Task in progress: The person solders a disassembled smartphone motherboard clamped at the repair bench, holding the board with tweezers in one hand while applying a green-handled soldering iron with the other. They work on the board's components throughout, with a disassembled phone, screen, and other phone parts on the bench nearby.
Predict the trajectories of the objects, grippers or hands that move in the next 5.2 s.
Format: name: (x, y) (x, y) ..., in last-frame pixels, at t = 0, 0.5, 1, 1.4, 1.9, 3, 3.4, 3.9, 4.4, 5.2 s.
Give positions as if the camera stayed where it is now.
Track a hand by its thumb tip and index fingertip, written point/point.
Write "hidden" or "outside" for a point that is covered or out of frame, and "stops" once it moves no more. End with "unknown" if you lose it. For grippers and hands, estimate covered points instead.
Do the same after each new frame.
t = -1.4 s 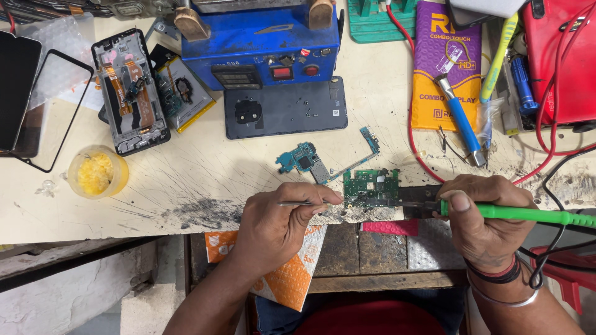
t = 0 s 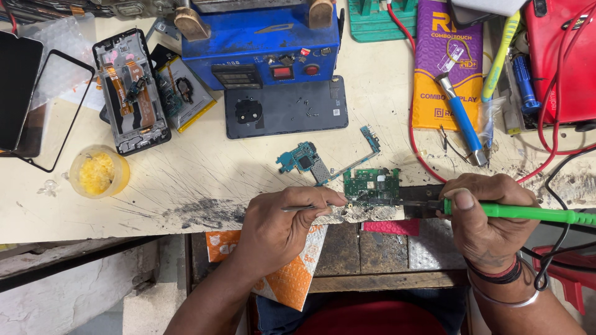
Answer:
green-handled soldering iron: (492, 210) (493, 210) (493, 211) (492, 210) (491, 211) (491, 211) (491, 213) (489, 214) (510, 207) (488, 205)
right hand: (466, 191)/(466, 205) (466, 190)/(467, 206) (465, 191)/(466, 207) (466, 190)/(466, 207) (466, 191)/(464, 206) (465, 190)/(466, 208) (465, 193)/(463, 207) (462, 193)/(461, 204) (494, 190)/(482, 193) (479, 201)/(485, 184)

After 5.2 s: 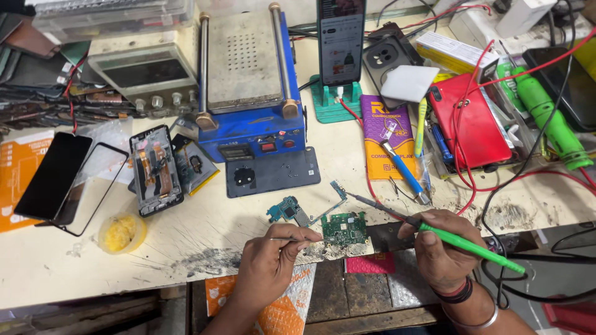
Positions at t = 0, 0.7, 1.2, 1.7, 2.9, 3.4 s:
green-handled soldering iron: (436, 234) (444, 228) (434, 216) (436, 222) (444, 243) (444, 241)
right hand: (428, 232)/(430, 217) (425, 213)/(417, 217) (421, 201)/(412, 209) (419, 211)/(412, 217) (421, 231)/(420, 237) (422, 229)/(421, 235)

